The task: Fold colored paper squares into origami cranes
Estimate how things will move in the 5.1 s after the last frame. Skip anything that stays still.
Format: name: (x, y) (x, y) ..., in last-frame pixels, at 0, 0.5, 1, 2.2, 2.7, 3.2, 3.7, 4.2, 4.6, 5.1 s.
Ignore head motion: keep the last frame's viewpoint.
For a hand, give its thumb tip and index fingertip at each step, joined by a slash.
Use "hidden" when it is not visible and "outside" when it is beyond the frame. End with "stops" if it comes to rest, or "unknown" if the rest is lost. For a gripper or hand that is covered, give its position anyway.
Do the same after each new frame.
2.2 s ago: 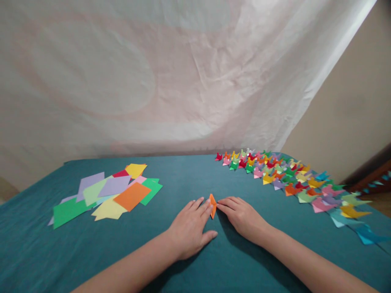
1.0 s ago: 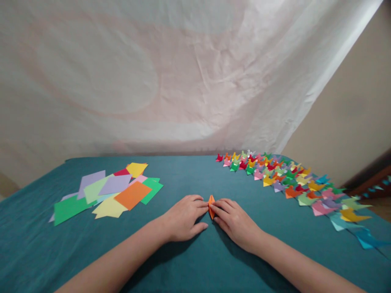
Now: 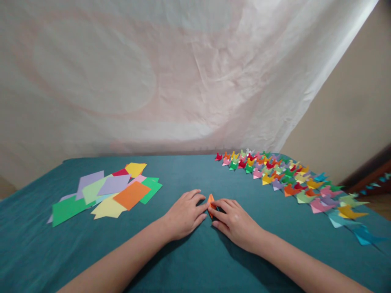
orange origami crane in progress: (211, 206) (212, 206) (211, 206) (216, 202) (216, 212) (212, 207) (210, 202) (210, 204) (210, 205) (211, 210)
left hand: (206, 216)/(211, 208) (203, 213)/(212, 206) (207, 214)/(214, 207) (215, 202)/(220, 192) (216, 212)/(215, 204) (216, 203)/(212, 206) (215, 203)/(212, 202) (214, 203)/(211, 204) (214, 203)/(212, 205) (217, 208)/(215, 211)
right hand: (214, 222)/(208, 212) (217, 234)/(209, 221) (219, 205)/(217, 204) (218, 199)/(218, 194) (215, 211)/(218, 204) (216, 202)/(215, 209) (215, 202)/(214, 206) (213, 202)/(214, 206) (213, 203)/(216, 208) (218, 199)/(214, 193)

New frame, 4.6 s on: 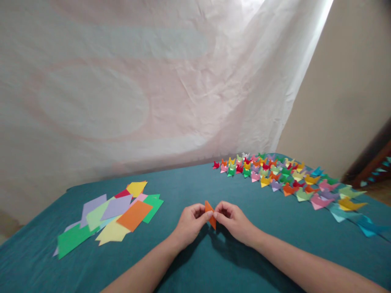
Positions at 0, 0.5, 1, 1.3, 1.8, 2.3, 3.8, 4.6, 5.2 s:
orange origami crane in progress: (211, 216) (212, 221) (212, 222) (212, 222) (213, 223) (212, 223) stops
left hand: (214, 213)/(213, 215) (216, 218)/(216, 221) (216, 218)/(215, 222) (216, 219)/(215, 223) (216, 219)/(216, 222) (215, 218)/(216, 222) (217, 216)/(219, 216) (215, 214)/(216, 215) (214, 214)/(215, 215)
right hand: (213, 213)/(217, 218) (217, 208)/(213, 204) (216, 211)/(210, 207) (217, 212)/(211, 207) (219, 213)/(213, 210) (219, 213)/(215, 211) (218, 213)/(215, 214) stops

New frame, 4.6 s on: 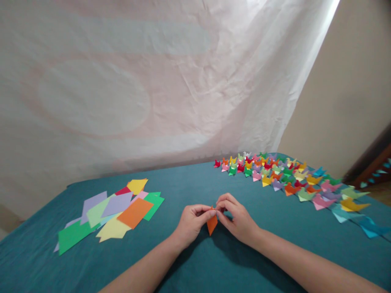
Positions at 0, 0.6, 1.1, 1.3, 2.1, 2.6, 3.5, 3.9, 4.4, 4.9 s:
orange origami crane in progress: (212, 223) (211, 223) (210, 222) (213, 217) (214, 214) (214, 213) (214, 211) (212, 207) (211, 205) (213, 211)
left hand: (217, 213)/(217, 213) (216, 212)/(217, 213) (215, 211)/(214, 214) (213, 207)/(215, 214) (215, 210)/(214, 206) (214, 209)/(211, 202) (213, 210)/(210, 204) (211, 207)/(208, 203) (210, 205)/(207, 201) (213, 208)/(208, 201)
right hand: (219, 212)/(217, 214) (220, 213)/(217, 214) (218, 216)/(216, 213) (216, 215)/(215, 219) (217, 211)/(218, 219) (216, 211)/(218, 218) (216, 211)/(220, 219) (214, 216)/(219, 222) (216, 215)/(219, 221) (222, 215)/(216, 215)

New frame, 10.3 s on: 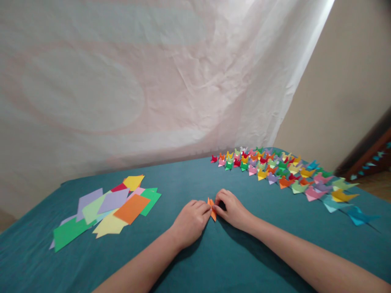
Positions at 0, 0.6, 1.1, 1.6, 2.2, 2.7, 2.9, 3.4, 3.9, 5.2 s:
right hand: (215, 206)/(218, 207) (216, 207)/(216, 205) (219, 204)/(217, 204) (223, 216)/(211, 211) (222, 217)/(215, 211) (221, 216)/(215, 212) (221, 216)/(213, 210) (220, 214)/(214, 209) (219, 213)/(215, 210) (225, 216)/(212, 213)

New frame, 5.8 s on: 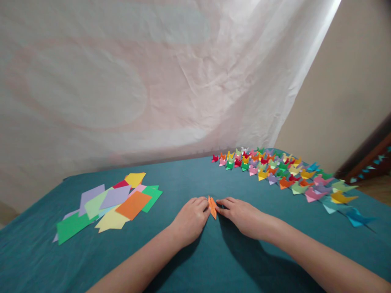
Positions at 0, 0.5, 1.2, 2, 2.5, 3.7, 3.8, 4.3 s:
left hand: (209, 216)/(214, 212) (207, 214)/(213, 212) (209, 211)/(210, 200) (211, 207)/(208, 193) (211, 203)/(210, 205) (208, 199)/(208, 204) (208, 199)/(208, 203) (212, 212)/(214, 199)
right hand: (230, 217)/(214, 210) (229, 210)/(214, 211) (215, 207)/(216, 206) (210, 211)/(212, 210) (213, 208)/(214, 211) (214, 207)/(216, 212) (216, 204)/(216, 208) (219, 204)/(220, 208)

